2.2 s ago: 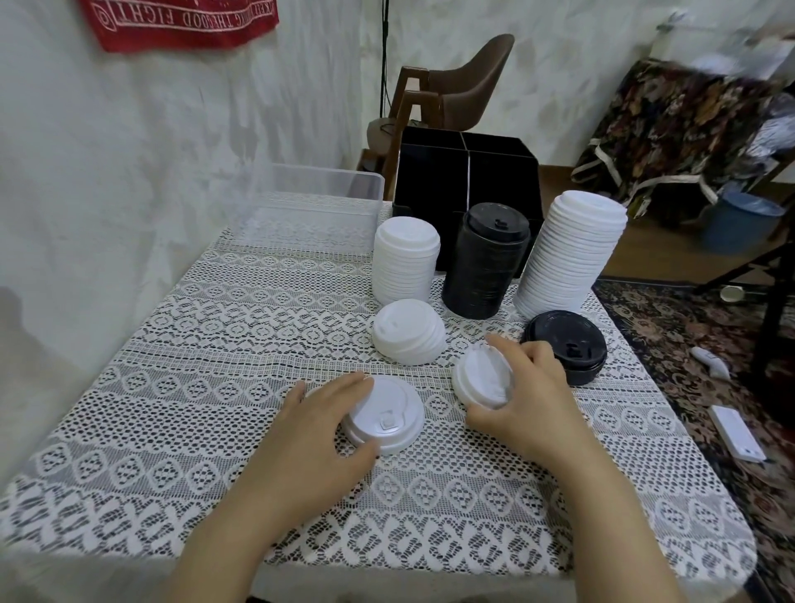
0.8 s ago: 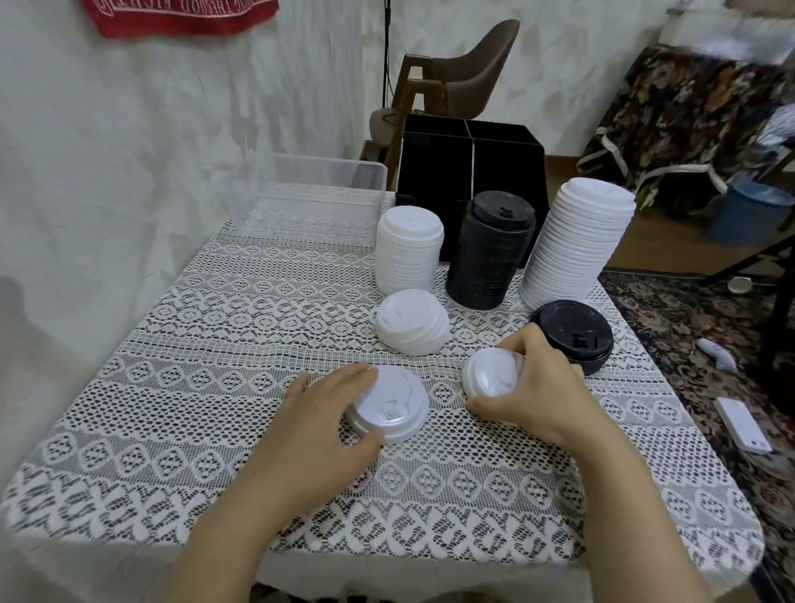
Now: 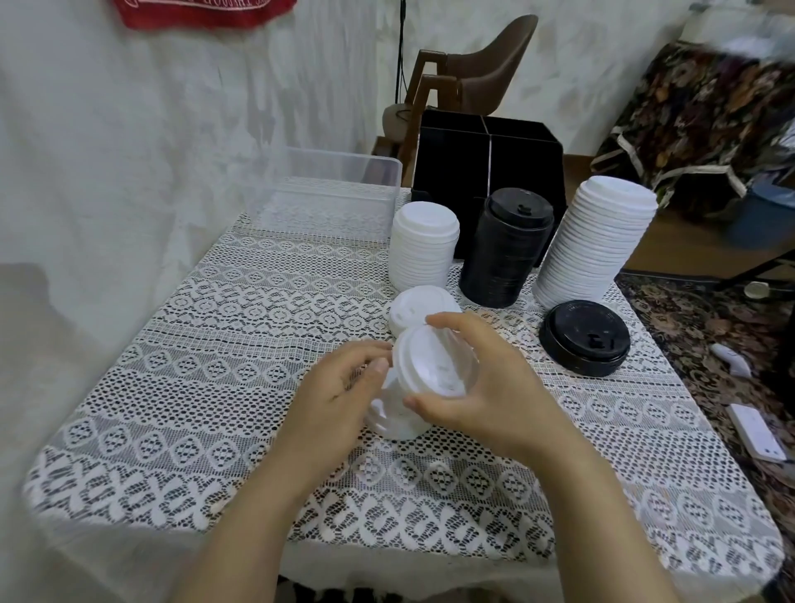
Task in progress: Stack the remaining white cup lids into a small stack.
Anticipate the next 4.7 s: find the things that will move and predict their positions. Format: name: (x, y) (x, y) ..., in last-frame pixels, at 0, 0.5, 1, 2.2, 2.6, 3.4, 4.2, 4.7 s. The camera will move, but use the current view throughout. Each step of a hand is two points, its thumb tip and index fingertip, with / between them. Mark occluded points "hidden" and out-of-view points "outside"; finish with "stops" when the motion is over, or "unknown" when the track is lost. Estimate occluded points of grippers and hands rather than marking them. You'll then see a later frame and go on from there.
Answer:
white cup lid: (397, 408) (394, 396) (384, 396) hidden hidden hidden hidden hidden
white cup lid: (435, 362) (523, 362) hidden (519, 377) (519, 377) (506, 377) (412, 396) (411, 401)
white cup lid: hidden (468, 389) (463, 386) (393, 388) (385, 396) (413, 402) hidden hidden
left hand: (387, 356)/(406, 351) (421, 422)/(404, 341) (408, 426)/(386, 334) (391, 443)/(360, 314) (389, 436)/(375, 341) (416, 436)/(408, 350) (420, 442)/(400, 336) (424, 441)/(406, 337)
right hand: (401, 401)/(422, 312) (499, 383)/(516, 315) (428, 416)/(456, 321) (377, 429)/(388, 325) (373, 434)/(379, 335) (483, 401)/(497, 327) (397, 439)/(396, 347) (406, 436)/(395, 351)

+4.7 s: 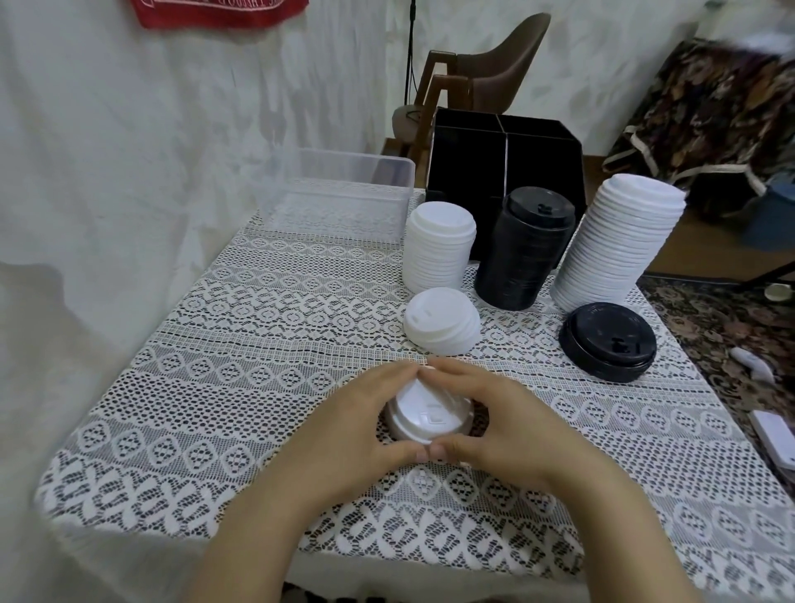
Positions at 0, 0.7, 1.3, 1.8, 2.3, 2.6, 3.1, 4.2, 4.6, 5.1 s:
white cup lid: (430, 407) (390, 392) (391, 393) (392, 400) hidden hidden hidden hidden hidden hidden
white cup lid: (440, 315) (440, 315) (453, 314) (433, 332) (398, 379) (395, 388) (391, 391) stops
left hand: (442, 448)/(423, 340) (395, 428)/(378, 333) (397, 428)/(381, 332) (405, 437)/(380, 324) (400, 432)/(375, 318) (396, 436)/(384, 340) (402, 414)/(382, 330) (397, 424)/(381, 336) stops
right hand: (424, 443)/(411, 355) (425, 358)/(435, 309) (441, 351)/(462, 299) (430, 384)/(437, 313) (419, 426)/(397, 351) (420, 427)/(391, 353) (387, 426)/(382, 350) (426, 343)/(434, 284) (427, 357)/(437, 305) (428, 356)/(453, 329)

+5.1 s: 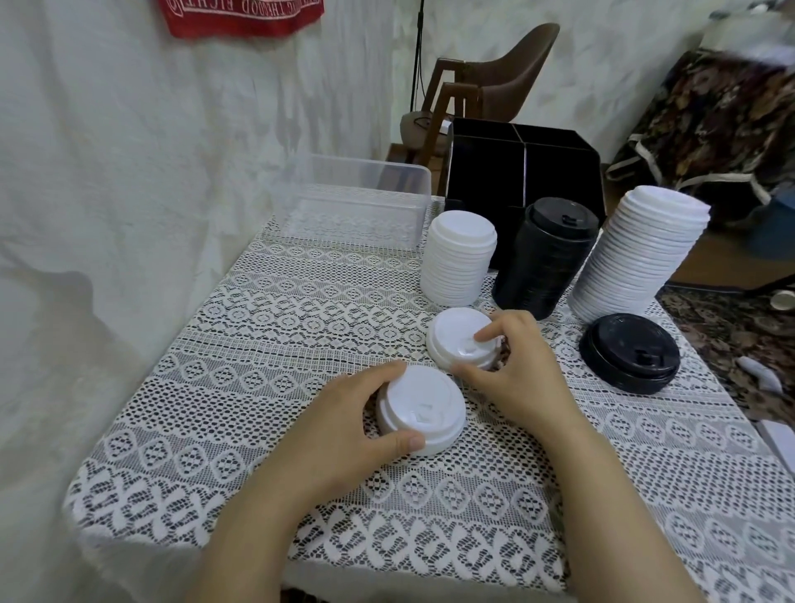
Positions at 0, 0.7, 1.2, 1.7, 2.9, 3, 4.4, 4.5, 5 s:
white cup lid: (463, 337) (480, 327) (492, 333) (477, 347) (426, 401) stops
right hand: (450, 366)/(475, 339) (460, 357)/(483, 319) (465, 357)/(495, 311) (447, 375)/(474, 318) (430, 435)/(430, 361) (461, 374)/(466, 333) (455, 353)/(474, 322) (455, 357)/(477, 320) (452, 351)/(475, 312)

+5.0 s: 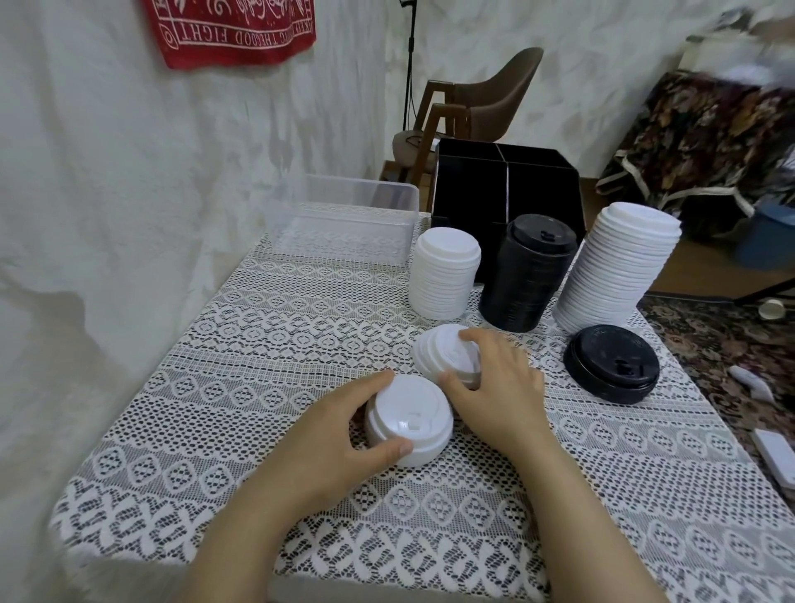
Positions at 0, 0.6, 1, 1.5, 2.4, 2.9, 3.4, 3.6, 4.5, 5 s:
white cup lid: (460, 354) (455, 348) (426, 402) (416, 408) (412, 410) (410, 411) (410, 411) (410, 411) hidden hidden
white cup lid: (437, 353) (437, 353) (437, 353) (437, 353) (437, 353) (443, 354) (452, 362) (450, 363) (414, 407) (408, 410)
left hand: (413, 438)/(392, 352) (413, 439)/(395, 353) (424, 451)/(407, 359) (410, 453)/(392, 354) (421, 448)/(401, 352) (415, 448)/(399, 354) (415, 448)/(398, 354) (417, 448)/(399, 354) (425, 464)/(392, 349) (389, 422)/(391, 359)
right hand: (438, 364)/(460, 326) (434, 373)/(449, 325) (415, 446)/(411, 380) (409, 455)/(397, 380) (405, 454)/(391, 381) (439, 378)/(439, 333) (438, 383)/(454, 353) (444, 387)/(453, 354) (395, 446)/(393, 379) (387, 453)/(385, 383)

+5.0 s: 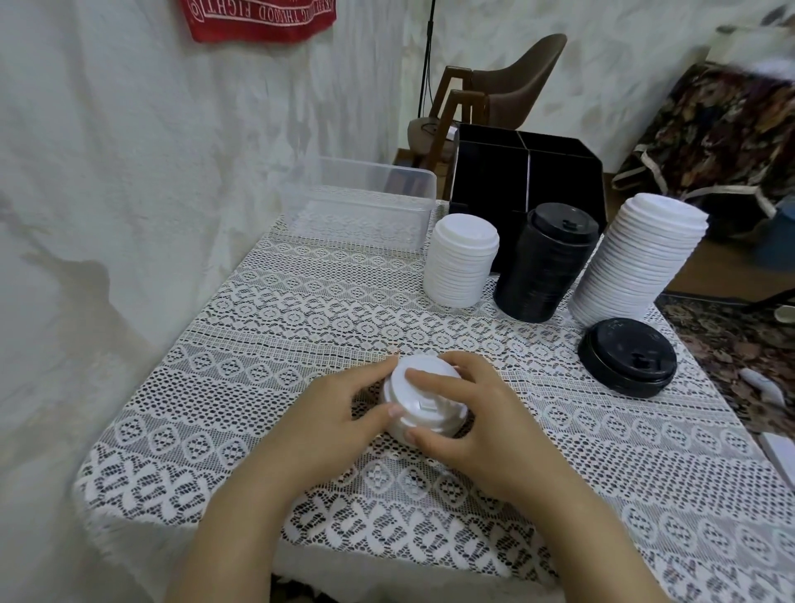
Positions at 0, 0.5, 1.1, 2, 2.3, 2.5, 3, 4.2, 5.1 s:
white cup lid: (426, 392) (425, 393) (430, 383) (472, 203) (472, 206) (470, 208) (470, 213) (467, 215) hidden
left hand: (404, 404)/(407, 343) (401, 408)/(408, 345) (420, 425)/(415, 330) (457, 242)/(449, 183) (457, 242)/(451, 186) (456, 243)/(452, 190) (456, 248)/(452, 196) (456, 251)/(448, 193) (457, 291)/(441, 250)
right hand: (402, 434)/(401, 365) (403, 446)/(398, 361) (419, 436)/(426, 352) (461, 242)/(486, 186) (462, 239)/(477, 191) (460, 238)/(476, 191) (460, 249)/(475, 204) (462, 252)/(478, 202) (447, 250)/(484, 199)

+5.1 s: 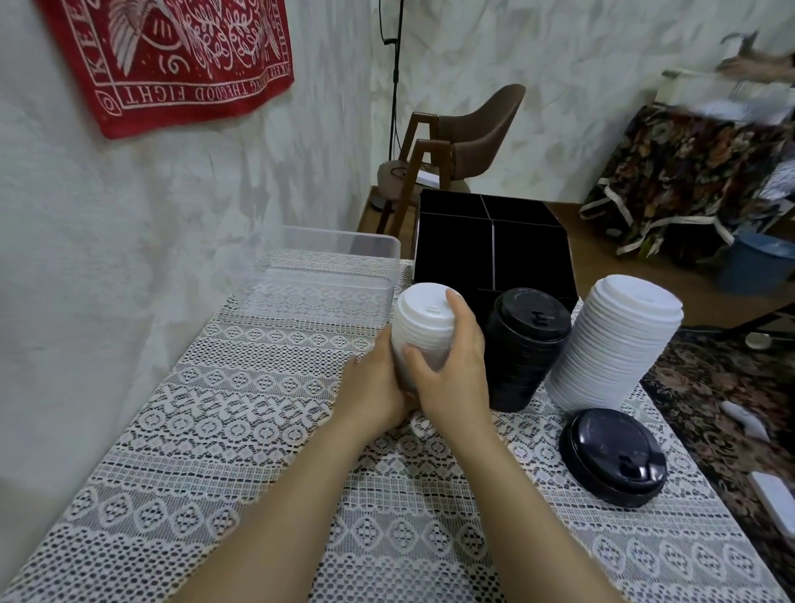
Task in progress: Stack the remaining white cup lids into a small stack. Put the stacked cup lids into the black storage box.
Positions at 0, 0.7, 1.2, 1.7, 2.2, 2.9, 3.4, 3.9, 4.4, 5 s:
medium stack of white cup lids: (424, 336) (414, 287) (432, 182) (449, 107) (484, 131) (467, 184) (458, 218) (461, 230) (452, 250) (454, 255)
left hand: (424, 382)/(406, 333) (419, 356)/(399, 286) (432, 281)/(406, 200) (444, 189)/(433, 132) (473, 202)/(457, 168) (452, 239)/(454, 228) (437, 237)/(452, 247) (441, 227)/(466, 238) (436, 243)/(459, 261) (442, 242)/(454, 263)
right hand: (410, 344)/(447, 287) (391, 306)/(429, 240) (406, 193)/(453, 86) (423, 111)/outside (467, 129)/(502, 32) (461, 193)/(482, 129) (451, 227)/(467, 191) (457, 242)/(475, 217) (451, 260)/(461, 246) (469, 288)/(462, 265)

